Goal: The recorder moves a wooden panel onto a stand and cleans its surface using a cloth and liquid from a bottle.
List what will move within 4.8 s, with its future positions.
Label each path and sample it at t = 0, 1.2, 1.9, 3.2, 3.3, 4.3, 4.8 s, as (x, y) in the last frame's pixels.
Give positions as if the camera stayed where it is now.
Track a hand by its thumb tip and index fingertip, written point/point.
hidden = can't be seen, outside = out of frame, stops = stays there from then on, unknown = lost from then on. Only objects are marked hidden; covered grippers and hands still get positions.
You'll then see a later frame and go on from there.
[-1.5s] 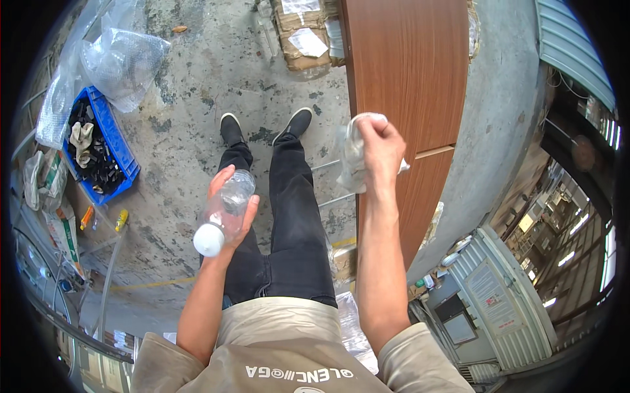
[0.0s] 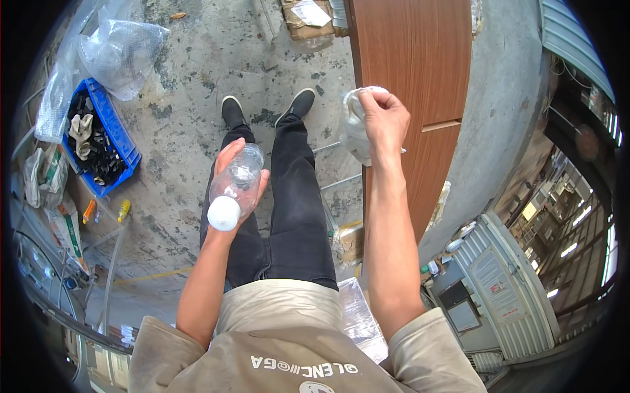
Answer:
clear plastic bottle with white cap: (236, 183) (229, 182) (259, 110) outside stops
white cloth rag: (356, 126) (359, 164) (342, 160) (350, 133) (346, 131) (345, 104) (349, 115)
left hand: (263, 175)/(240, 144) (257, 170)/(237, 138) (310, 105)/(304, 52) (429, 19)/outside (429, 20)/outside (425, 17)/outside (427, 16)/outside
right hand: (364, 97)/(367, 100) (370, 130)/(371, 136) (368, 129)/(368, 132) (353, 114)/(347, 114) (352, 112)/(346, 111) (358, 111)/(347, 102) (362, 121)/(356, 112)

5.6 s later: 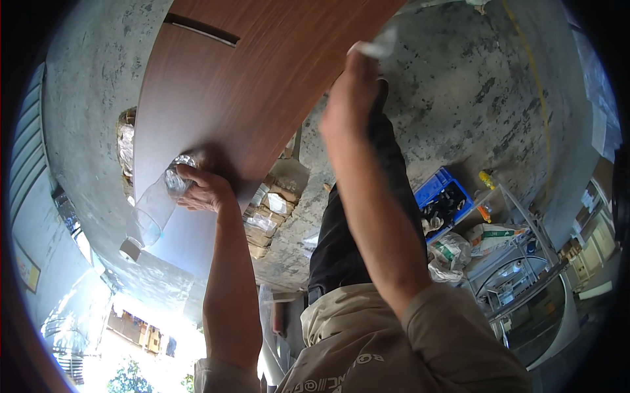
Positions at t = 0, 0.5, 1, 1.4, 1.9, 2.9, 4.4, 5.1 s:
clear plastic bottle with white cap: (159, 204) (159, 203) (158, 203) (156, 206) (157, 205) (159, 211) (161, 215) (162, 224)
white cloth rag: (376, 46) (389, 31) (382, 39) (398, 19) (408, 14) outside outside (413, 2)
left hand: (179, 164)/(171, 188) (179, 164)/(171, 187) (177, 167)/(169, 194) (177, 167)/(168, 194) (176, 169)/(169, 190) (176, 174)/(183, 186) (179, 175)/(172, 190) (176, 185)/(176, 190)
right hand: (357, 53)/(344, 51) (369, 36)/(356, 37) (362, 38)/(354, 34) (374, 24)/(363, 23) (383, 19)/(369, 22) outside outside outside

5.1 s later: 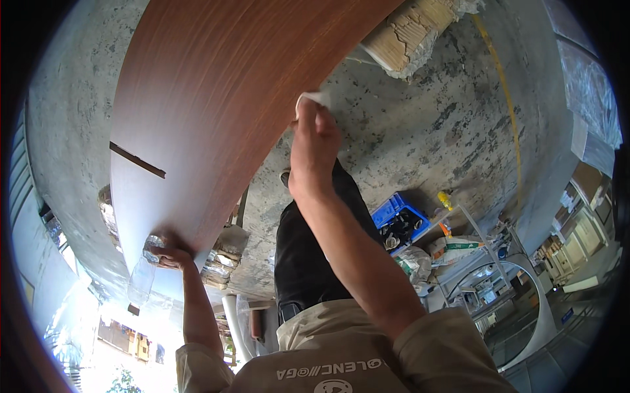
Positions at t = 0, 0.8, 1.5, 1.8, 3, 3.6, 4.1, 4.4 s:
white cloth rag: (314, 99) (341, 73) (359, 42) (346, 62) (389, 33) (376, 53) (428, 58) (363, 55)
right hand: (312, 91)/(299, 90) (336, 69)/(317, 76) (351, 42)/(336, 47) (343, 54)/(323, 67) (364, 28)/(368, 27) (345, 79)/(348, 72) (445, 51)/(437, 37) (385, 39)/(368, 40)

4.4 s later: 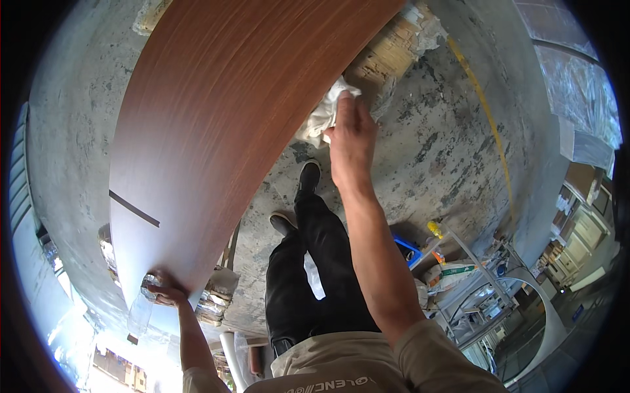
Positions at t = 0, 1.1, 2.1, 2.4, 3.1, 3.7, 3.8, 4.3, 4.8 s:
white cloth rag: (327, 113) (325, 113) (293, 149) (330, 105) (254, 214) (250, 221) (257, 199) (227, 252) (249, 226)
left hand: (146, 286)/(148, 279) (147, 283)/(148, 278) (150, 282)/(151, 279) (150, 278)/(149, 274) (151, 276)/(148, 276) (150, 272)/(149, 279) stops
right hand: (345, 95)/(332, 96) (327, 101)/(321, 104) (310, 121)/(305, 126) (346, 91)/(339, 93) (252, 211)/(250, 210) (252, 212)/(252, 202) (266, 190)/(265, 180) (231, 243)/(231, 239) (236, 236)/(238, 229)

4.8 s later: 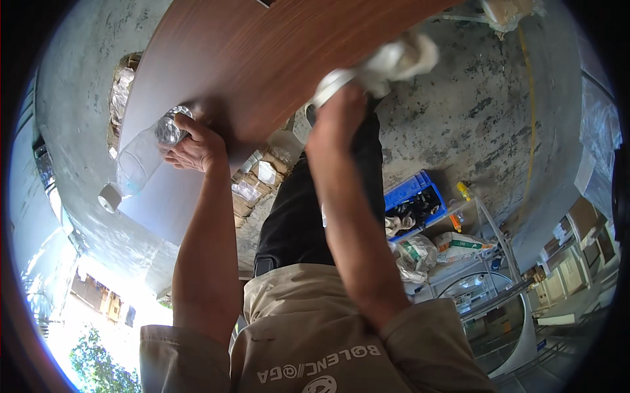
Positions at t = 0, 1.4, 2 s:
white cloth rag: (374, 69) (328, 93) (294, 128)
right hand: (354, 74)/(349, 74) (335, 89)/(328, 89) (305, 116)/(305, 113)

